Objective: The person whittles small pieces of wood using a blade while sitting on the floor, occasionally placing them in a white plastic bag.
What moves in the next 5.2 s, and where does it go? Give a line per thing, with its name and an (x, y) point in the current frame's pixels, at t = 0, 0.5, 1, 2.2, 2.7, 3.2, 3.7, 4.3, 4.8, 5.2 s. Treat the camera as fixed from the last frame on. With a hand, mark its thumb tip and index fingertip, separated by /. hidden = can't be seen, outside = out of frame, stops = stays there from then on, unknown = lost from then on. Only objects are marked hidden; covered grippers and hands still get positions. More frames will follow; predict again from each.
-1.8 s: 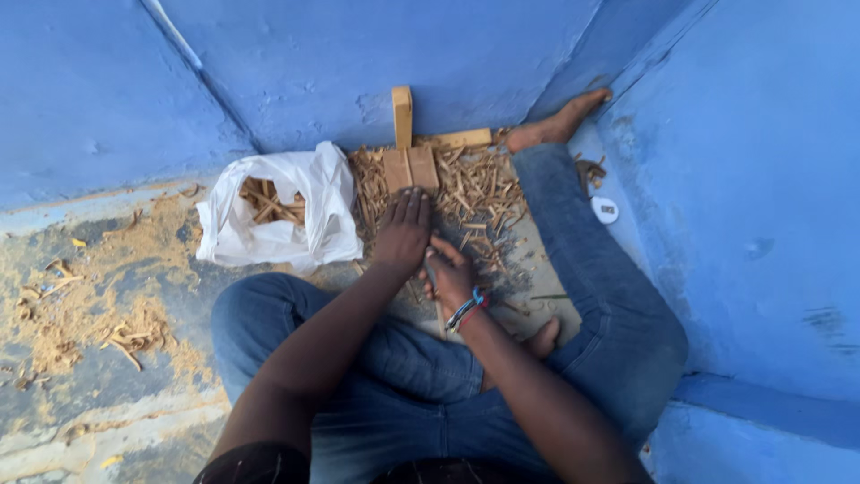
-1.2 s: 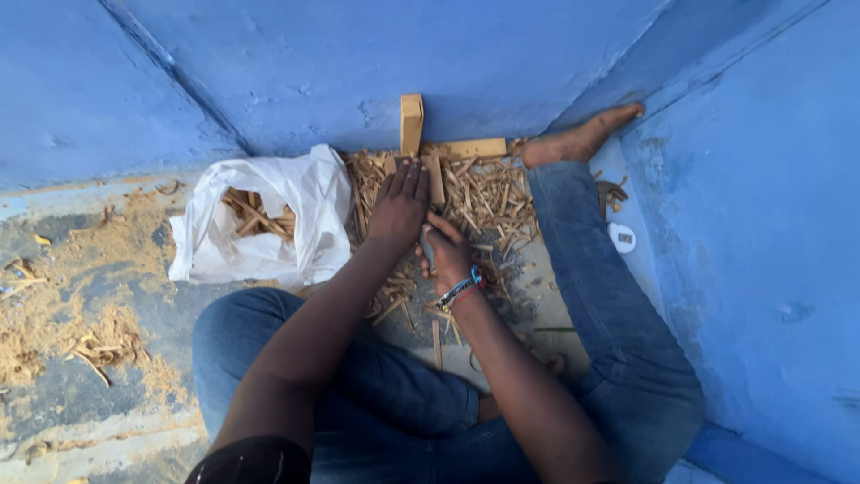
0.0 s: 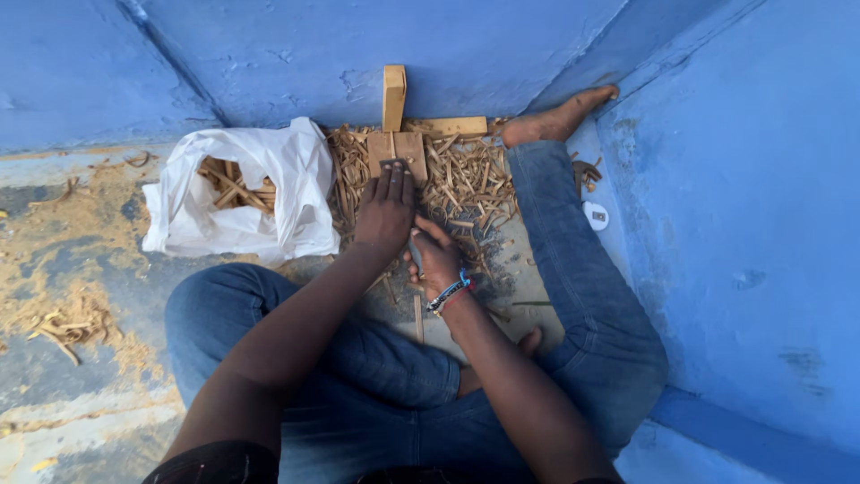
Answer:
wide flat chisel with grey handle: (408, 229) (429, 175) (493, 205) (447, 215) (435, 219) (432, 217) (433, 225) (418, 235) (405, 192) (414, 239)
thin wooden stick: (392, 148) (403, 159) (414, 171) hidden (393, 160) (402, 149) (391, 138) (397, 148) stops
left hand: (406, 204)/(404, 171) (404, 177)/(387, 133) (393, 178)/(406, 169) (391, 164)/(383, 161) (392, 192)/(391, 186) (397, 181)/(399, 169) (399, 196)/(391, 147) (411, 203)/(408, 168) (399, 178)/(397, 142) (414, 208)/(413, 172)
right hand: (415, 233)/(411, 220) (429, 203)/(434, 180) (493, 228)/(499, 207) (452, 238)/(451, 217) (436, 243)/(438, 222) (435, 237)/(436, 218) (437, 248)/(437, 227) (422, 238)/(421, 222) (406, 198)/(406, 182) (416, 239)/(415, 223)

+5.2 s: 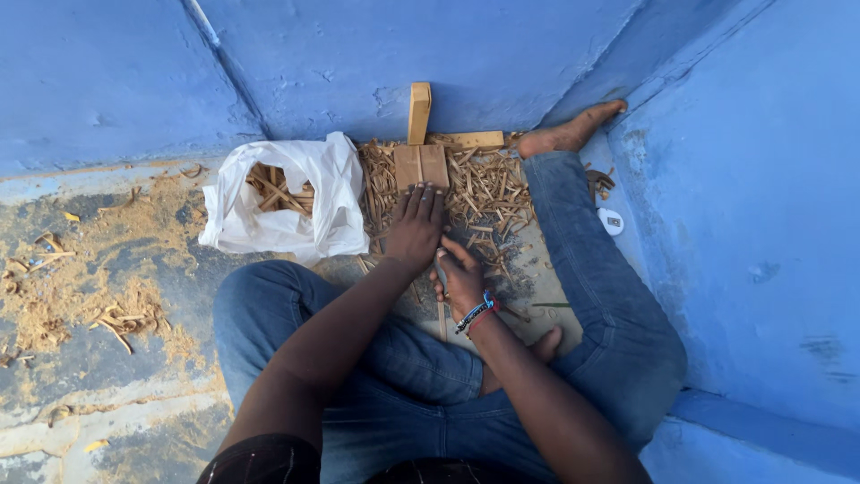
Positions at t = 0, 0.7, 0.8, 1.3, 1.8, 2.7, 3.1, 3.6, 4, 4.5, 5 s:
wide flat chisel with grey handle: (437, 253) (427, 220) (424, 212) (513, 202) (542, 197) (619, 275) (578, 215) (563, 217) (545, 234) (540, 258) (598, 248)
thin wooden stick: (419, 164) (426, 172) (427, 173) (431, 178) (410, 194) hidden hidden hidden hidden hidden hidden
left hand: (436, 223)/(435, 189) (423, 191)/(422, 160) (420, 187)/(414, 151) (414, 187)/(422, 167) (417, 222)/(413, 197) (361, 284)/(374, 269) (308, 193)/(312, 185) unknown
right hand: (439, 253)/(437, 238) (429, 220)/(428, 206) (427, 215)/(426, 199) (515, 229)/(529, 203) (532, 235)/(552, 206) (605, 302)/(617, 263) (568, 245)/(578, 220) (564, 242)/(564, 227) (551, 249)/(550, 233) (561, 238)/(554, 243) (618, 245)/(615, 243)

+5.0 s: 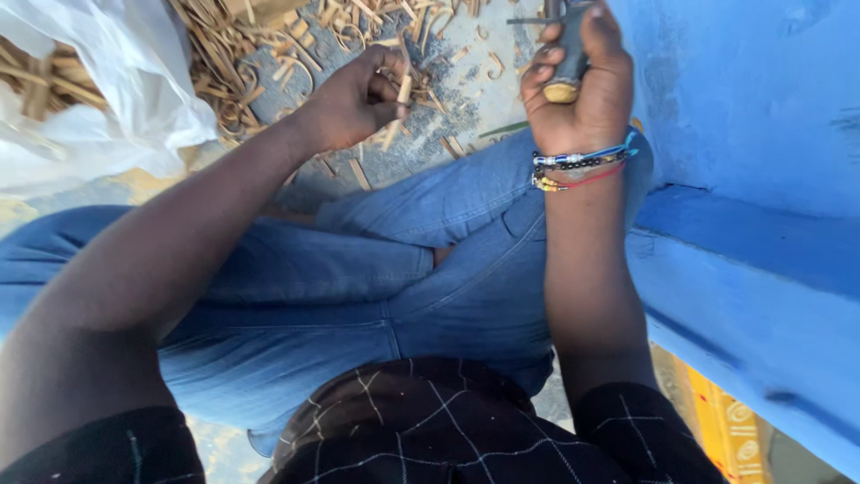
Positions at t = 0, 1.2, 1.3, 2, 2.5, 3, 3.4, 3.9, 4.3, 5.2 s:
wide flat chisel with grey handle: (567, 27) outside outside (329, 24) (314, 32) (317, 38) (330, 51) (329, 80) (310, 37) outside
thin wooden stick: (403, 91) (405, 19) outside outside outside outside outside outside outside outside
left hand: (400, 110)/(401, 74) (388, 10)/outside outside outside outside (244, 1)/outside (270, 30)/outside (311, 27)/outside (298, 10)/outside outside
right hand: (598, 14)/(593, 10) (420, 48)/(425, 11) (392, 32)/outside (342, 64)/(338, 34) (321, 61)/(320, 34) (326, 70)/(329, 42) (335, 78)/(338, 36) (331, 80)/(325, 50) (310, 35)/(304, 17) (328, 11)/outside

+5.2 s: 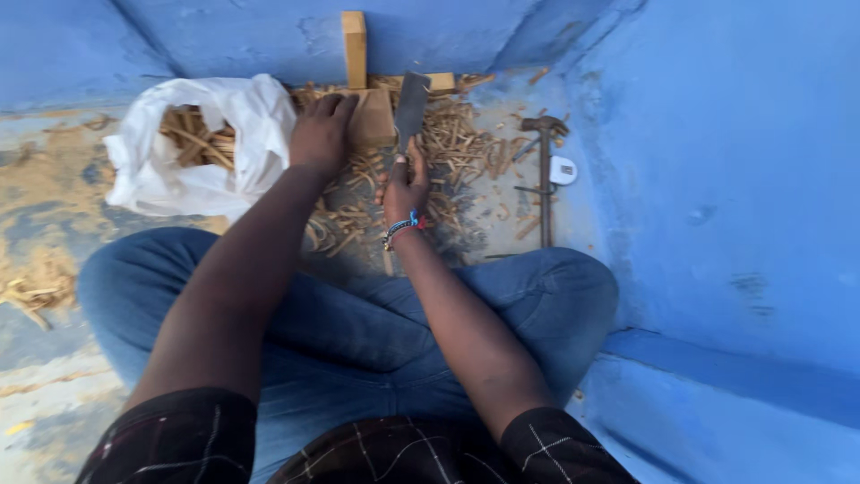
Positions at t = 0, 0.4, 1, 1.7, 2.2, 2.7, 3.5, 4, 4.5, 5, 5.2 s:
wide flat chisel with grey handle: (404, 134) (398, 144) (382, 150) (399, 165) (385, 179) (370, 153) (386, 144) (380, 160) (388, 196) stops
left hand: (342, 127)/(355, 97) (343, 129)/(349, 122) (344, 128)/(340, 127) (341, 134)/(340, 92) (381, 172)/(370, 125) (367, 143)/(366, 112) (339, 135)/(345, 128) (350, 140)/(354, 131) (376, 176)/(381, 134) (381, 176)/(374, 141) (378, 173)/(373, 138)
right hand: (399, 157)/(407, 138) (396, 163)/(403, 146) (380, 168)/(387, 150) (397, 178)/(404, 158) (383, 187)/(383, 171) (376, 158)/(373, 145) (383, 160)/(390, 143) (381, 173)/(387, 154) (389, 202)/(391, 188) (386, 195)/(380, 185) (385, 194)/(379, 185)

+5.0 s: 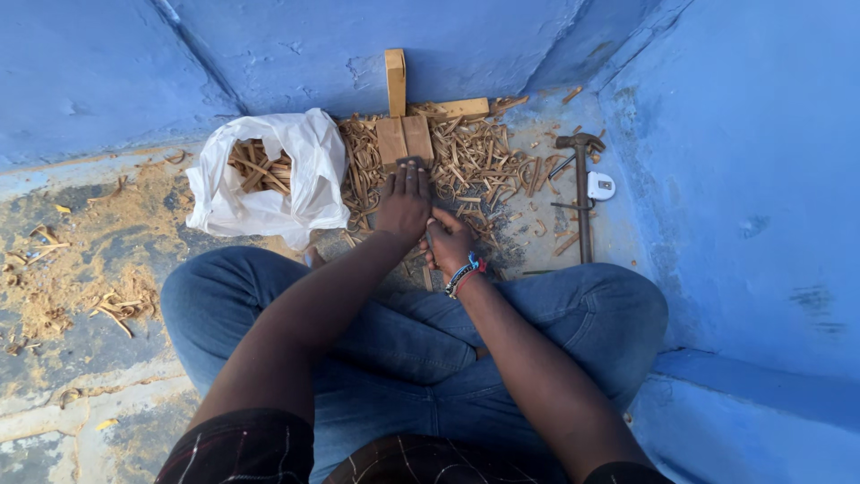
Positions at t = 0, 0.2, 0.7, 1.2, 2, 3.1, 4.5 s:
wide flat chisel with grey handle: (427, 222) (426, 220) (421, 195) (404, 182) (449, 180) (441, 190) (419, 183)
thin wooden stick: (403, 137) (403, 137) (403, 137) (400, 133) (395, 126) (408, 135) (387, 120)
left hand: (424, 201)/(418, 168) (422, 198)/(417, 165) (418, 188)/(414, 159) (400, 175)/(403, 150) (375, 139)/(382, 135) (388, 167)/(393, 158) (387, 154)/(388, 133)
right hand: (430, 219)/(424, 209) (429, 218)/(423, 210) (424, 202)/(424, 193) (407, 194)/(405, 183) (451, 198)/(454, 178) (439, 209)/(444, 189) (415, 203)/(426, 181)

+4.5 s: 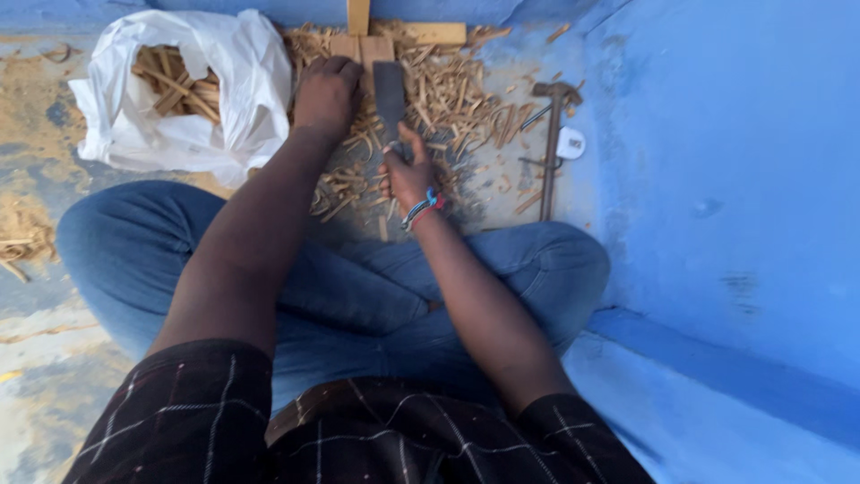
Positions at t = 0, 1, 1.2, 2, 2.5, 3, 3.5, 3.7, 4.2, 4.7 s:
wide flat chisel with grey handle: (391, 128) (392, 147) (395, 136) (392, 118) (417, 98) (388, 136) (391, 142) (389, 143) (381, 135) (375, 137)
left hand: (357, 93)/(359, 69) (388, 133)/(387, 99) (388, 122)/(389, 88) (389, 99)/(392, 67) (357, 104)/(341, 54) (371, 104)/(387, 71) (372, 111)/(378, 75) (372, 110)/(377, 72) (359, 107)/(362, 58) (366, 114)/(368, 73)
right hand: (386, 150)/(399, 127) (391, 159)/(392, 142) (391, 155)/(392, 136) (393, 126)/(393, 107) (408, 122)/(419, 103) (394, 153)/(397, 137) (387, 156)/(393, 138) (387, 160)/(393, 140) (383, 154)/(389, 134) (372, 148)/(375, 130)

